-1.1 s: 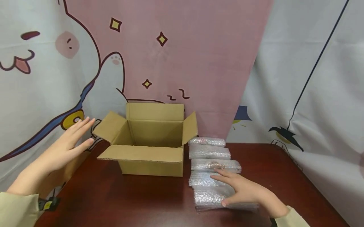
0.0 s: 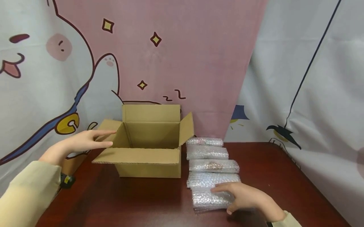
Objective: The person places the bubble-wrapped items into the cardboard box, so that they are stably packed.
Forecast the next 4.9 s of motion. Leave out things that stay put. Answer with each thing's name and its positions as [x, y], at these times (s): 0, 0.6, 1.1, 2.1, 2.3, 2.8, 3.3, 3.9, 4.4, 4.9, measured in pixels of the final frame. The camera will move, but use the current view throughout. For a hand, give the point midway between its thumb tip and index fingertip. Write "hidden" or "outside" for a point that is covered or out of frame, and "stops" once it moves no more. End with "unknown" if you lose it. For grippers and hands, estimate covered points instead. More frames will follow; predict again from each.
large bubble-wrapped bundle: [224, 199] [224, 199] [226, 196] [231, 163] [231, 156] [226, 140] [206, 132] [174, 127] [159, 130] [151, 132]
left hand: [117, 138] [116, 145] stops
right hand: [223, 204] [223, 201] [224, 197] [230, 163] [229, 156] [222, 140] [199, 129] [172, 124] [157, 127] [149, 130]

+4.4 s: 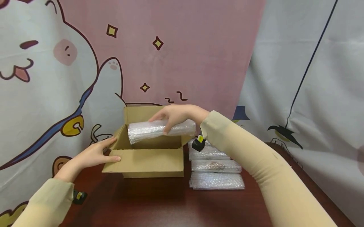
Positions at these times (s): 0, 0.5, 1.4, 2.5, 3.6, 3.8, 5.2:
large bubble-wrapped bundle: [162, 131] [154, 133] [150, 138] [152, 144] hidden hidden hidden
right hand: [160, 128] [152, 131] [147, 137] [149, 145] [150, 146] [152, 141] [206, 150]

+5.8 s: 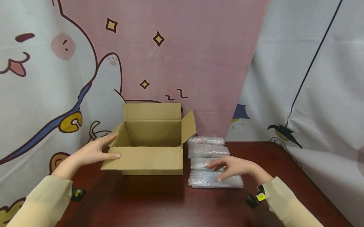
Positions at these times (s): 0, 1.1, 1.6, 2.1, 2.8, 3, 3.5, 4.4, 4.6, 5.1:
flat bluish bubble-wrapped bundle: [216, 179] [216, 179] [216, 179] [215, 179] [214, 180] [214, 180] [214, 181] [218, 173] [219, 169] [220, 163]
right hand: [216, 174] [217, 180] [216, 183] [215, 183] [214, 183] [214, 183] [213, 183] [217, 175] [217, 172] [219, 166]

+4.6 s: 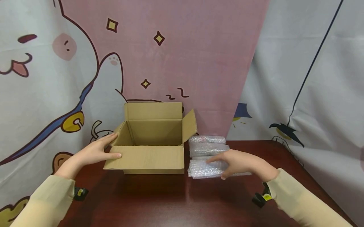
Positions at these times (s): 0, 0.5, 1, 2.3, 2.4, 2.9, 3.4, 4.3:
flat bluish bubble-wrapped bundle: [220, 168] [221, 162] [226, 156] [192, 121] [187, 120] [171, 118] [162, 115] [154, 125]
right hand: [218, 171] [220, 164] [224, 157] [190, 122] [185, 121] [170, 118] [162, 116] [151, 126]

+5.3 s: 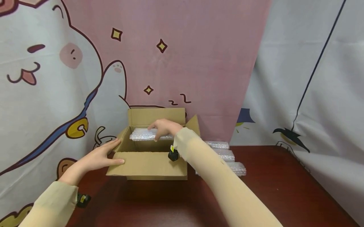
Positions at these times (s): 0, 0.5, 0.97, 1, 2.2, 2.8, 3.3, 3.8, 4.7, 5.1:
flat bluish bubble-wrapped bundle: [158, 134] [159, 136] [157, 143] [160, 149] stops
right hand: [155, 135] [155, 137] [156, 138] [156, 137] [173, 122] [207, 134] [215, 159] [220, 167] [219, 172] [219, 172]

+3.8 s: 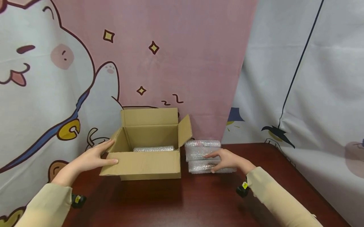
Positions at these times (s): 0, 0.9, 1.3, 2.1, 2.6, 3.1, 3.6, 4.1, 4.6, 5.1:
slim bubble-wrapped item with reddish pattern: [212, 166] [212, 166] [211, 166] [211, 167] [212, 164] [216, 156] [220, 143] [224, 129] [225, 116] [216, 103]
right hand: [212, 165] [211, 169] [212, 169] [211, 170] [212, 166] [216, 156] [219, 142] [222, 128] [223, 115] [213, 103]

